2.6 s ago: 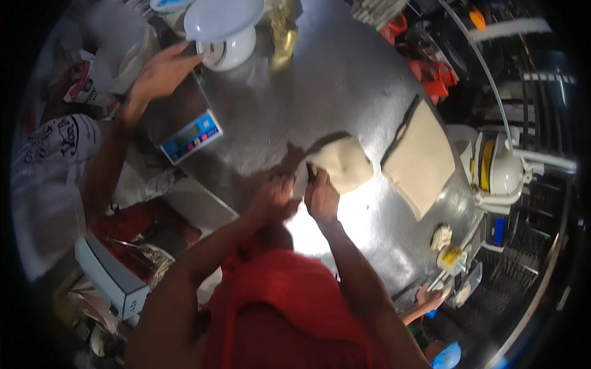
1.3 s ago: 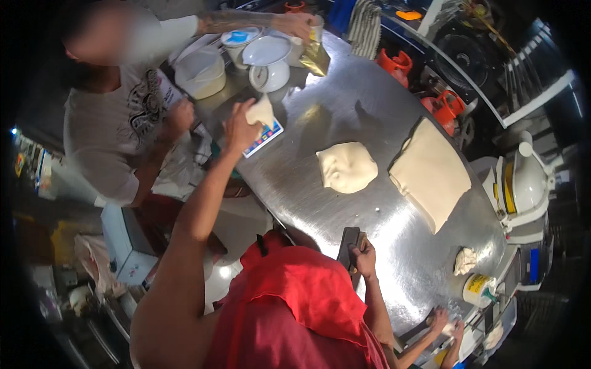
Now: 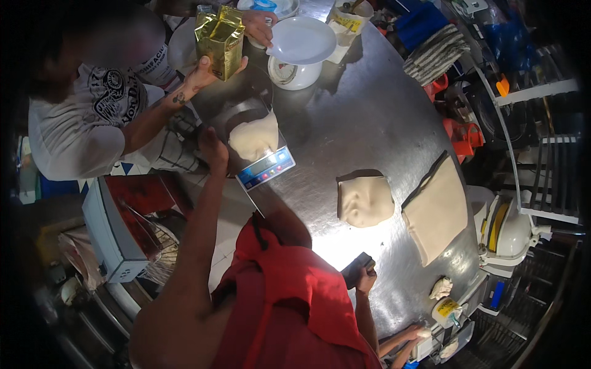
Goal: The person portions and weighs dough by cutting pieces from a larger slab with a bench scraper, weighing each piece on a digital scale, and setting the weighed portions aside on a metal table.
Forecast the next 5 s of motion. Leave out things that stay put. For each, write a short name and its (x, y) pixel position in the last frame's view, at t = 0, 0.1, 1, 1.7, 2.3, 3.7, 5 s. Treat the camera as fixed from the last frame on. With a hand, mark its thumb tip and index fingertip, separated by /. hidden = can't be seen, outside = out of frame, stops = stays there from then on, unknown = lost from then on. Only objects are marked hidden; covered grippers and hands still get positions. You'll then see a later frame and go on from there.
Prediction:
bench scraper with wooden handle: (356, 268) (357, 270) (353, 264) (353, 270) (361, 268) (338, 219) (335, 255)
digital scale with blue panel: (256, 150) (258, 153) (269, 139) (276, 153) stops
lumpy dough portion: (255, 137) (257, 142) (273, 121) (280, 137) stops
left hand: (212, 128)/(211, 128) (214, 131)/(214, 131) (235, 126)/(237, 134) (304, 205)/(304, 200) (344, 198)/(342, 185) (238, 115)/(235, 110) (316, 209)/(315, 205)
right hand: (361, 266)/(360, 264) (361, 267)/(361, 265) (358, 261)/(357, 256) (352, 277)/(350, 273) (360, 276)/(358, 269) (340, 230)/(348, 225) (336, 264)/(338, 258)

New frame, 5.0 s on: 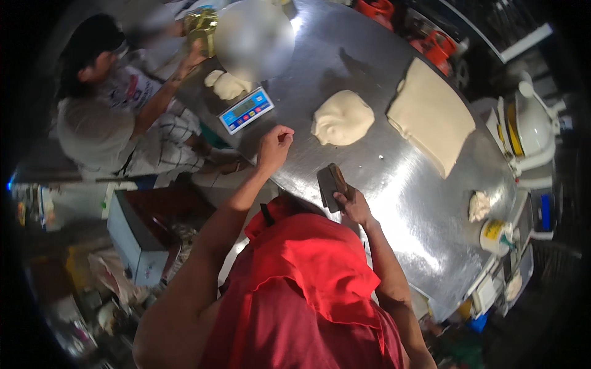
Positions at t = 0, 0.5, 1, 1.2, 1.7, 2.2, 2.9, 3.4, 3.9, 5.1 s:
bench scraper with wooden handle: (332, 184) (322, 126) (334, 155) (353, 174) (358, 181) (357, 190) (342, 211) (350, 186) (325, 129) (376, 187)
small dough piece: hidden hidden (300, 140) (274, 121) (236, 59) (233, 63) (228, 69) stops
left hand: (291, 136)/(289, 133) (318, 140)/(313, 139) (304, 144)/(301, 139) (276, 126)/(276, 115) (226, 63)/(224, 57) (232, 67)/(232, 62) (337, 205)/(334, 203) (337, 165)/(329, 164) (322, 150)/(318, 147) (249, 106)/(245, 100)
right hand: (336, 193)/(340, 189) (329, 145)/(336, 142) (339, 173)/(350, 161) (352, 191)/(362, 182) (353, 192)/(362, 192) (360, 200)/(363, 193) (344, 221)/(343, 217) (350, 198)/(355, 195) (338, 142)/(342, 136) (377, 192)/(377, 192)

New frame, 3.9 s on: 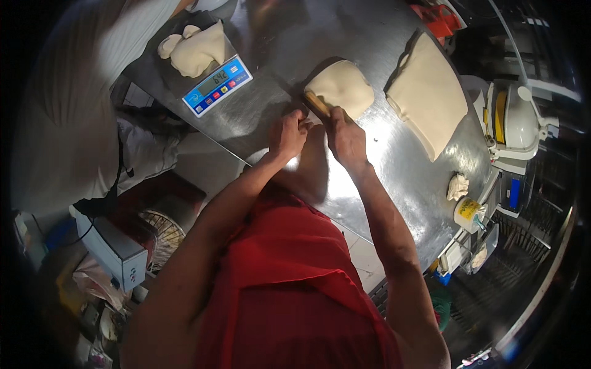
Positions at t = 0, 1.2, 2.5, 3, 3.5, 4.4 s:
bench scraper with wooden handle: (317, 105) (365, 165) (365, 162) (363, 165) (339, 112) (325, 146)
small dough piece: hidden hidden hidden hidden (302, 96) (202, 28)
left hand: (307, 125)/(302, 121) (219, 81)/(213, 74) (324, 185)/(323, 167) (308, 118)/(303, 112) (306, 101)/(300, 98) (196, 32)/(199, 23)
right hand: (332, 123)/(336, 116) (366, 170)/(365, 169) (367, 169)/(363, 166) (365, 171)/(360, 170) (340, 128)/(351, 120) (326, 160)/(330, 152)

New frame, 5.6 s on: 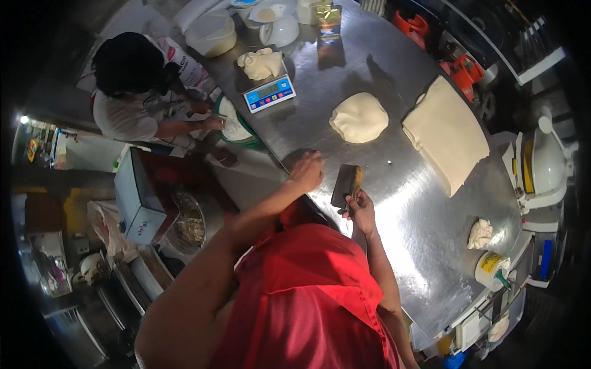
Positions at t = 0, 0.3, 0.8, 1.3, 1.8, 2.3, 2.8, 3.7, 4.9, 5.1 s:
bench scraper with wooden handle: (347, 185) (340, 187) (338, 114) (336, 167) (338, 174) (348, 194) (348, 193) hidden hidden hidden
lumpy dough portion: (262, 65) (262, 65) (262, 65) (262, 65) (262, 65) (262, 65) (262, 65) (262, 70) (330, 131) (346, 164)
left hand: (317, 169)/(317, 153) (338, 118)/(333, 113) (327, 125)/(325, 124) (260, 52)/(265, 43) (305, 118)/(307, 108) (317, 188)/(311, 164) (316, 179)/(312, 161) (262, 78)/(257, 59) (317, 116)/(334, 117) (348, 145)/(357, 149)
right hand: (346, 195)/(347, 195) (345, 194)/(348, 191) (335, 129)/(345, 121) (335, 180)/(340, 176) (339, 184)/(345, 180) (349, 203)/(349, 200) (351, 200)/(350, 200) (278, 96)/(275, 81) (324, 146)/(355, 124) (342, 193)/(381, 158)

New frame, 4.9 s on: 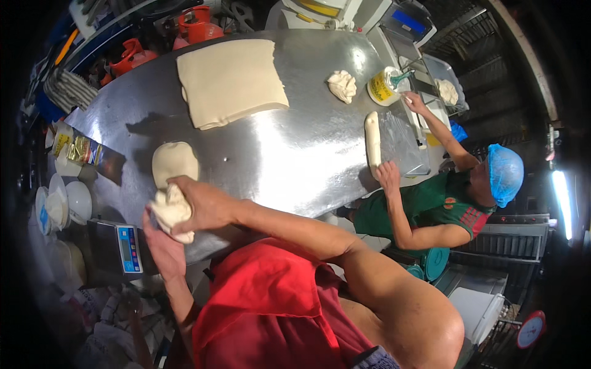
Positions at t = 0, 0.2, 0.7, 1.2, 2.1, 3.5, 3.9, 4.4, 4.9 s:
bench scraper with wooden handle: hidden hidden hidden (231, 207) (167, 162) (192, 162) (230, 173) (231, 172) (231, 168)
lumpy dough portion: (172, 212) (204, 212) (277, 179) (323, 118) stops
folded wedge of dough: hidden hidden hidden hidden hidden (183, 180) (182, 204) (104, 235) (99, 243)
left hand: (152, 226)/(161, 203) (187, 207)/(197, 193) (271, 178)/(263, 162) (190, 184)/(166, 159) (189, 190)/(176, 182) (193, 188)/(170, 183) (184, 212)/(160, 210) (102, 240)/(86, 242) (153, 202)/(143, 193)
right hand: (179, 235)/(173, 187) (228, 235)/(209, 183) (296, 171)/(293, 149) (240, 209)/(244, 194) (174, 167)/(178, 159) (196, 170)/(196, 161) (230, 179)/(233, 165) (230, 177)/(240, 165) (228, 172)/(241, 165)

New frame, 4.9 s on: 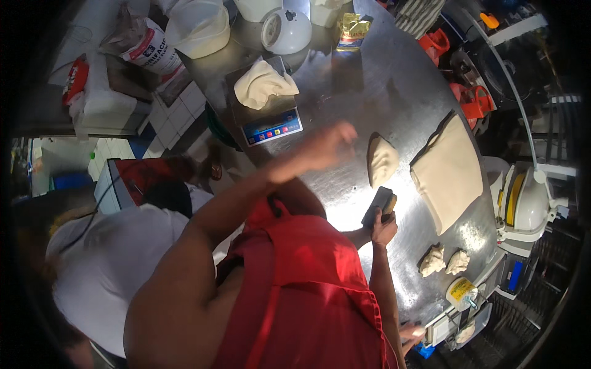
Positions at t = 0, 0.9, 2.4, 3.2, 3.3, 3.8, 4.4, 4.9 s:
bench scraper with wooden handle: (380, 207) (377, 206) (387, 135) (386, 150) (385, 150) (383, 190) (360, 219) (361, 236)
rounded lump of dough: (382, 161) (382, 161) (372, 151) (379, 157) (379, 158) (383, 161) stops
short strip of dough: hidden hidden hidden (370, 144) (356, 113) (241, 70) stops
left hand: (347, 159)/(349, 139) (352, 263)/(347, 260) (363, 148)/(365, 143) (368, 142)/(369, 134) (351, 113)/(351, 101) (240, 71)/(240, 61) (341, 127)/(341, 121) (379, 176)/(371, 158)
right hand: (378, 207)/(384, 213) (377, 208)/(381, 211) (388, 139)/(386, 148) (380, 154)/(391, 158) (385, 152)/(388, 154) (379, 189)/(391, 182) (360, 223)/(361, 220) (361, 243)/(360, 240)

